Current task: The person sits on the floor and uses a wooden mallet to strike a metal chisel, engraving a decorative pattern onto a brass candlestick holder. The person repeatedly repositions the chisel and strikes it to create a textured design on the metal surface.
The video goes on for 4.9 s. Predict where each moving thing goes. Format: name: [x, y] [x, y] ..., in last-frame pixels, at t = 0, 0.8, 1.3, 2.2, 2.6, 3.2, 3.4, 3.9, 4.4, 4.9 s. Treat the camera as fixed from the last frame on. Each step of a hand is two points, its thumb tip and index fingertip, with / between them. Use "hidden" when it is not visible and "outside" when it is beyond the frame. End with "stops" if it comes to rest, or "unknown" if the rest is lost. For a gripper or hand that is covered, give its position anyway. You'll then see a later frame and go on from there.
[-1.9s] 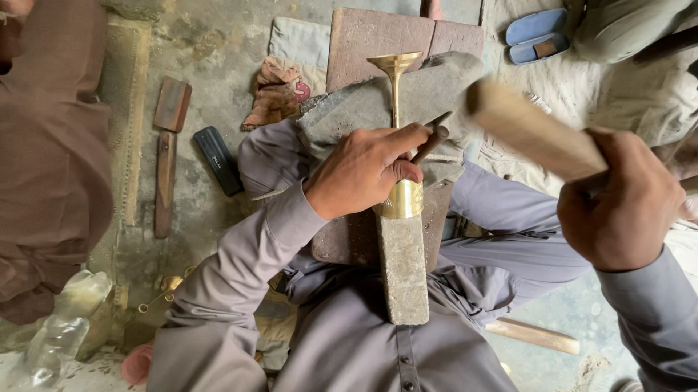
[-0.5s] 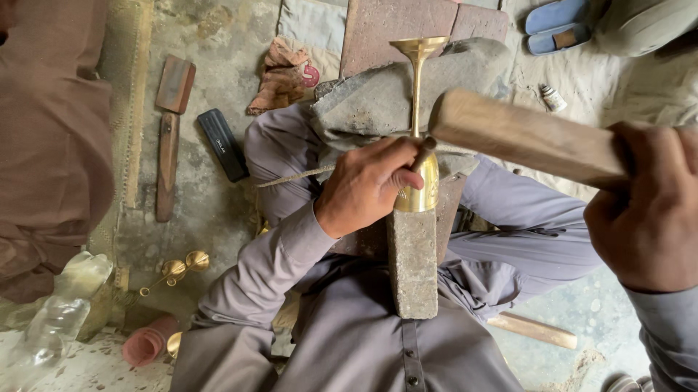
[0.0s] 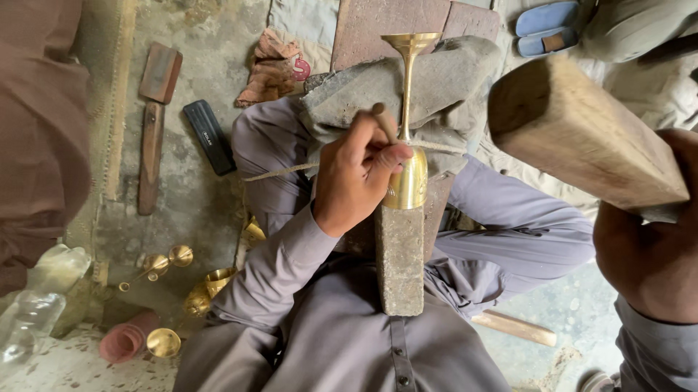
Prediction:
long wooden mallet: [600, 142] [556, 31] [552, 68] [515, 72] [497, 135] [530, 216] [522, 208] [588, 163] [635, 95] [527, 104]
small metal chisel: [389, 133] [396, 126] [393, 130] [384, 147] [380, 165] [391, 195] [392, 178] [396, 129] [418, 128] [423, 133]
left hand: [409, 146]/[387, 140] [416, 145]/[391, 129] [412, 144]/[389, 131] [405, 158]/[383, 155] [392, 173]/[382, 163] [415, 205]/[394, 181] [406, 184]/[389, 173] [411, 145]/[398, 116] [432, 151]/[418, 114] [435, 159]/[423, 120]
right hand: [599, 184]/[615, 150] [612, 82]/[596, 57] [593, 76]/[594, 65] [592, 91]/[582, 75] [587, 132]/[572, 108] [557, 165]/[597, 146] [585, 189]/[600, 173] [531, 225]/[550, 215] [559, 154]/[610, 97] [573, 147]/[584, 116]

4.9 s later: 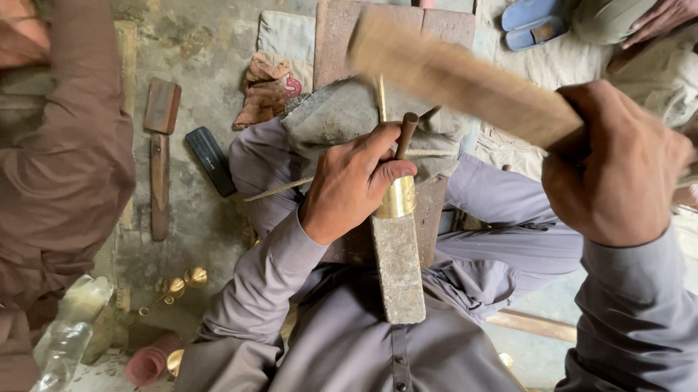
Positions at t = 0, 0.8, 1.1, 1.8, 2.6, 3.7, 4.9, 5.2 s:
long wooden mallet: [502, 103] [619, 113] [516, 177] [526, 217] [580, 140] [448, 136] [481, 187] [615, 124]
small metal chisel: [402, 143] [410, 167] [416, 173] [418, 189] [362, 165] [358, 176] [340, 172] [390, 159]
left hand: [417, 167]/[401, 130] [418, 189]/[415, 151] [425, 189]/[430, 146] [414, 204]/[430, 174] [384, 174]/[367, 166] [375, 182]/[361, 177] [365, 178]/[354, 168] [406, 180]/[396, 140]
right hand: [554, 141]/[560, 110] [568, 195]/[591, 184] [560, 216]/[583, 188] [540, 230]/[562, 225] [509, 230]/[555, 202] [549, 145]/[549, 139] [542, 207]/[555, 193] [528, 199]/[564, 177]

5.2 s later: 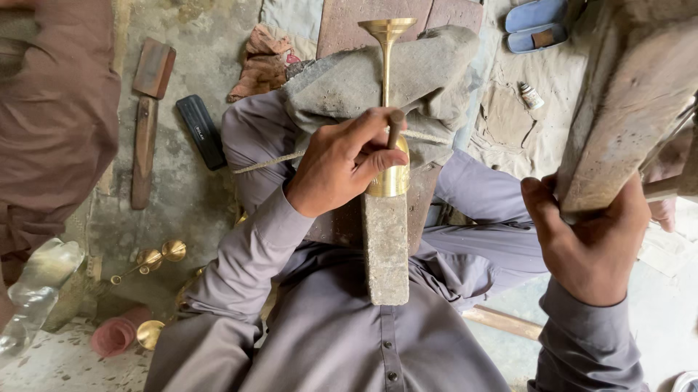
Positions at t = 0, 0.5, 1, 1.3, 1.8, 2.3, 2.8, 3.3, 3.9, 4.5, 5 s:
long wooden mallet: [622, 114] [515, 132] [521, 144] [553, 147] [574, 190] [561, 214] [508, 199] [550, 182] [559, 134] [559, 143] [515, 194]
small metal chisel: [393, 137] [409, 146] [424, 150] [427, 159] [428, 168] [425, 175] [316, 155] [384, 143] [381, 152] [413, 146] [446, 168]
left hand: [407, 160]/[400, 119] [421, 163]/[417, 121] [427, 173]/[430, 137] [425, 182]/[438, 142] [420, 190]/[448, 150] [409, 183]/[443, 158] [335, 165]/[321, 151] [405, 155]/[383, 138] [409, 159]/[387, 143] [426, 164]/[422, 123] [434, 178]/[456, 153]
right hand: [528, 188]/[565, 167] [553, 146]/[568, 125] [550, 174]/[558, 150] [535, 192]/[554, 177] [531, 219]/[553, 207] [529, 228]/[547, 229] [479, 235]/[502, 225] [529, 209]/[566, 179] [578, 129]/[579, 82] [578, 163]/[585, 124] [523, 215]/[539, 194]

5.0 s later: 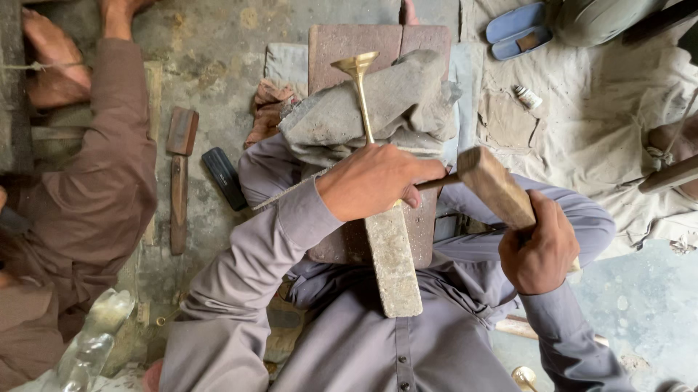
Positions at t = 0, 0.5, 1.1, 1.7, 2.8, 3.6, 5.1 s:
long wooden mallet: [508, 201] [575, 178] [521, 107] [497, 134] [509, 140] [377, 128] [563, 123]
small metal chisel: [430, 184] [426, 176] [384, 166] [382, 157] [394, 173] [352, 178] [402, 155]
left hand: [421, 195]/[436, 169] [417, 192]/[436, 158] [397, 186]/[381, 158] [393, 167]/[379, 148] [402, 185]/[402, 149] [362, 176]/[353, 173] [408, 174]/[405, 139]
right hand: [521, 221]/[531, 198] [516, 216]/[543, 188] [543, 150]/[535, 111] [567, 136]/[536, 115] [524, 138]/[515, 106] [402, 93]/[390, 88] [591, 148]/[587, 118]

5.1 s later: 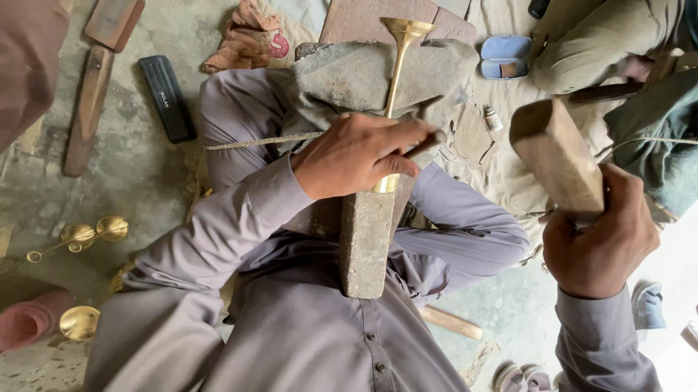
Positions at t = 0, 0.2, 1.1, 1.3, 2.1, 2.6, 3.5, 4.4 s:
long wooden mallet: [567, 169] [594, 176] [501, 120] [475, 138] [530, 155] [577, 158] [507, 144] [509, 134]
small metal chisel: [419, 149] [428, 156] [385, 143] [366, 156] [379, 154] [419, 169] stops
left hand: [418, 171]/[428, 134] [418, 170]/[438, 142] [397, 159]/[386, 137] [387, 159]/[375, 144] [402, 166]/[388, 147] [426, 184]/[429, 153] stops
right hand: [579, 197]/[593, 173] [558, 204]/[586, 181] [558, 152]/[558, 126] [554, 152]/[551, 122] [533, 188]/[576, 165] [519, 211]/[543, 185] [534, 188]/[549, 170] [524, 170]/[541, 153]

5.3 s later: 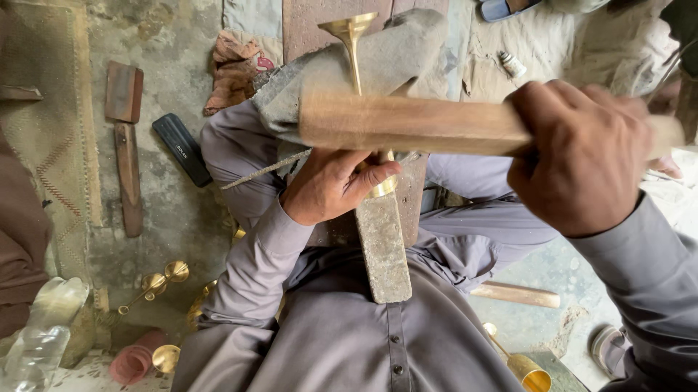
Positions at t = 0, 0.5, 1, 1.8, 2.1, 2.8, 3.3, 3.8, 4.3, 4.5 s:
long wooden mallet: [474, 127] [470, 96] [457, 93] [451, 107] [451, 103] [461, 118] [495, 122] [466, 64] [386, 48] [395, 49]
small metal chisel: [383, 159] [383, 155] [379, 156] [379, 154] [377, 154] [379, 154] [317, 148] [338, 157] [342, 152] [342, 150]
left hand: [399, 169]/[394, 139] [395, 173]/[392, 137] [394, 174]/[393, 137] [394, 175]/[393, 140] [392, 175]/[393, 144] [389, 175]/[392, 146] [338, 165]/[322, 139] [357, 174]/[341, 147] [358, 167]/[344, 150] [361, 167]/[343, 152]
right hand: [529, 130]/[529, 113] [519, 135]/[535, 118] [519, 130]/[520, 119] [511, 129]/[523, 115] [515, 129]/[526, 105] [522, 136]/[534, 114] [500, 201]/[538, 168] [471, 150]/[495, 95] [458, 124]/[454, 56] [455, 101]/[453, 58]

